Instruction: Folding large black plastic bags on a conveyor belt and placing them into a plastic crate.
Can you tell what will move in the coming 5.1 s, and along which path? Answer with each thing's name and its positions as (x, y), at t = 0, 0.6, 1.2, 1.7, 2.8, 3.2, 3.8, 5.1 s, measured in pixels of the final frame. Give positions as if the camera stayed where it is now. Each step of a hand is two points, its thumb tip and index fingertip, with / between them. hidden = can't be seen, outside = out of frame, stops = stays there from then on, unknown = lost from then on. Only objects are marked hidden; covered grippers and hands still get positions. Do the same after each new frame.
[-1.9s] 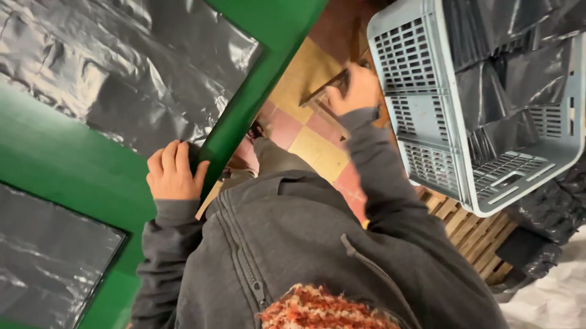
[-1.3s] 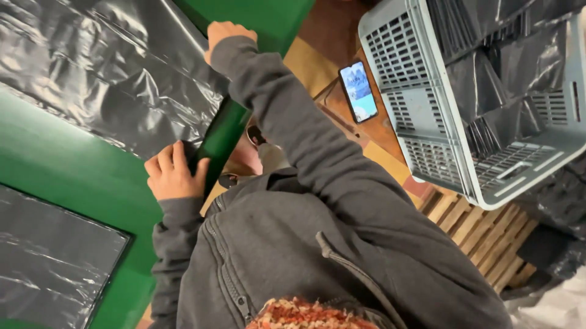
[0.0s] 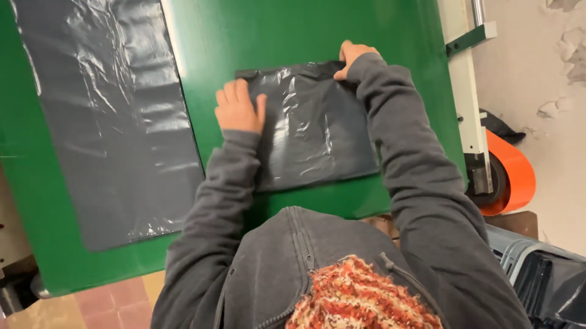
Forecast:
black plastic bag: (313, 126) (319, 140) (338, 141) (341, 127) (326, 153) stops
black plastic bag: (112, 110) (112, 110) (112, 110) (112, 110) (120, 113) (161, 140) (192, 113) (191, 170)
left hand: (264, 96)/(245, 82) (239, 127)/(266, 119) (328, 180)/(321, 175) (320, 123)/(309, 118) (159, 184)/(150, 179) (139, 226)/(138, 218) (124, 75)/(115, 73) (188, 195)/(192, 192)
right hand: (334, 75)/(344, 51) (369, 153)/(363, 148) (331, 184)/(318, 175) (349, 138)/(357, 136) (187, 193)/(179, 171) (254, 200)/(253, 191) (213, 64)/(216, 43) (206, 208)/(187, 202)

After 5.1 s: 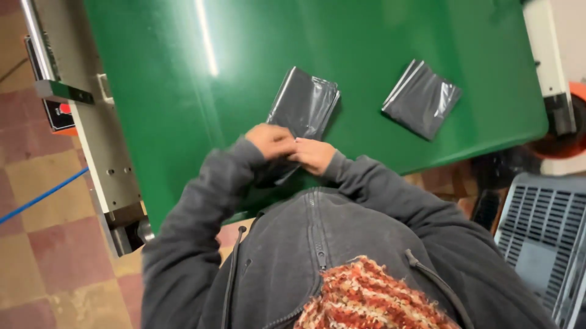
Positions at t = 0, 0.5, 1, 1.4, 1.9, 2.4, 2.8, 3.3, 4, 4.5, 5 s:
black plastic bag: (422, 100) (422, 100) (437, 112) (447, 120) (527, 198) outside hidden hidden hidden hidden hidden
black plastic bag: (298, 119) (307, 109) (435, 102) (424, 113) (478, 187) outside hidden hidden hidden hidden hidden
black plastic bag: hidden hidden hidden hidden hidden hidden outside outside (479, 95) (446, 79) (422, 55)
left hand: (293, 145)/(291, 145) (298, 100)/(278, 92) (433, 89)/(419, 84) (432, 102)/(424, 85) (535, 193)/(566, 186) (503, 207)/(521, 198) (482, 179)/(459, 180) (455, 180)/(457, 158) (432, 170)/(432, 158) (403, 84)/(403, 74) (386, 10)/(371, 3)
right hand: (302, 163)/(287, 155) (324, 122)/(323, 124) (473, 99)/(495, 92) (462, 110)/(498, 91) (531, 215)/(546, 194) (564, 291)/(575, 298) outside (502, 103)/(532, 95) (514, 117)/(519, 110) (539, 53)/(502, 71) outside

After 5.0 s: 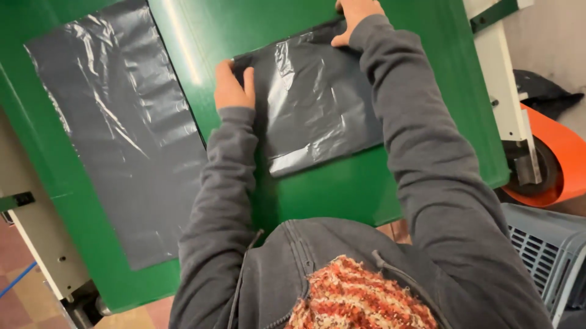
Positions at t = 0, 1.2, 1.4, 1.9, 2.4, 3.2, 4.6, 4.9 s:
black plastic bag: (313, 101) (339, 142) (355, 135) (323, 139) stops
black plastic bag: (119, 137) (119, 137) (119, 137) (119, 137) (119, 137) (199, 174) (205, 188) (222, 184)
left hand: (251, 72)/(236, 67) (329, 188)/(326, 180) (329, 137)/(331, 149) (305, 167)/(285, 151) (213, 232)/(190, 212) (161, 229)/(157, 221) (181, 233)/(159, 220) (217, 228)/(215, 223)
right hand: (334, 38)/(341, 6) (335, 188)/(323, 174) (364, 169)/(361, 170) (365, 156)/(374, 141) (221, 223)/(204, 203) (267, 180)/(265, 171) (257, 184)/(248, 182) (230, 228)/(213, 220)

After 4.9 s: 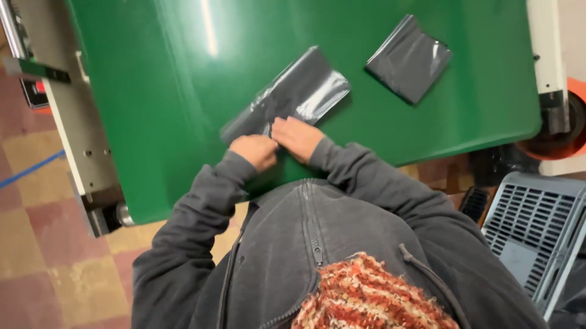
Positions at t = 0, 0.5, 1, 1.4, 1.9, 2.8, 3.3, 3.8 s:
black plastic bag: (409, 59) (409, 59) (409, 59) (393, 51) (394, 78) outside hidden hidden
black plastic bag: (288, 101) (303, 99) (380, 83) (415, 33) (432, 67) outside hidden hidden
left hand: (273, 149)/(271, 144) (278, 97)/(267, 102) (337, 90)/(326, 84) (381, 21)/(364, 18) (384, 64)/(383, 48) (419, 189)/(428, 177) (378, 113)/(361, 127) (342, 98)/(331, 109)
right hand: (293, 147)/(278, 135) (318, 114)/(314, 114) (377, 92)/(390, 78) (420, 36)/(443, 20) (410, 67)/(440, 23) (584, 288)/outside (529, 77)/(537, 71) (468, 16)/(475, 9)

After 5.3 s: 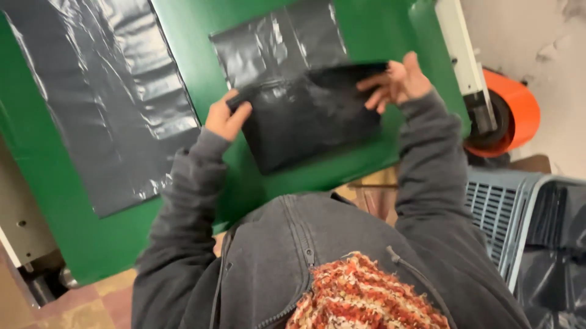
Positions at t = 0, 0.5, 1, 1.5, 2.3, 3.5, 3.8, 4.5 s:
black plastic bag: (298, 96) (304, 76) (306, 100) (317, 105) (332, 112) (305, 90) stops
black plastic bag: (105, 91) (105, 91) (105, 91) (105, 91) (105, 91) (88, 137) (126, 100) (106, 64)
left hand: (249, 107)/(247, 102) (246, 44)/(229, 32) (220, 86)/(263, 79) (290, 146)/(284, 131) (312, 113)/(299, 109) (139, 207)/(138, 200) (96, 84)/(94, 79) (121, 68)/(143, 66)
right hand: (412, 53)/(372, 61) (326, 13)/outside (353, 69)/(350, 62) (365, 119)/(358, 106) (349, 125)/(348, 123) (248, 170)/(244, 164) (218, 53)/(222, 48) (175, 32)/(171, 19)

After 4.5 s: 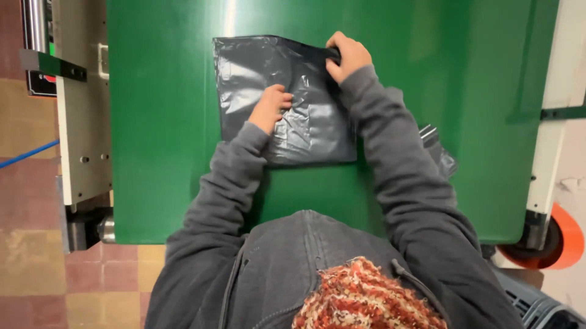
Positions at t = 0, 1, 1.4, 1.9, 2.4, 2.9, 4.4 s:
black plastic bag: (438, 153) (438, 153) (438, 153) (441, 174) (444, 194) (491, 304) hidden
black plastic bag: (286, 101) (303, 180) (331, 158) (482, 211) (464, 200) outside hidden
left hand: (270, 87)/(281, 83) (281, 176)/(283, 178) (314, 142)/(296, 133) (448, 182)/(439, 173) (442, 175)/(440, 155) (513, 310)/(544, 314) (456, 278)/(444, 270)
right hand: (329, 64)/(332, 52) (301, 209)/(287, 201) (336, 167)/(331, 163) (478, 202)/(501, 200) (460, 194)/(500, 188) (494, 303)/(507, 289) outside

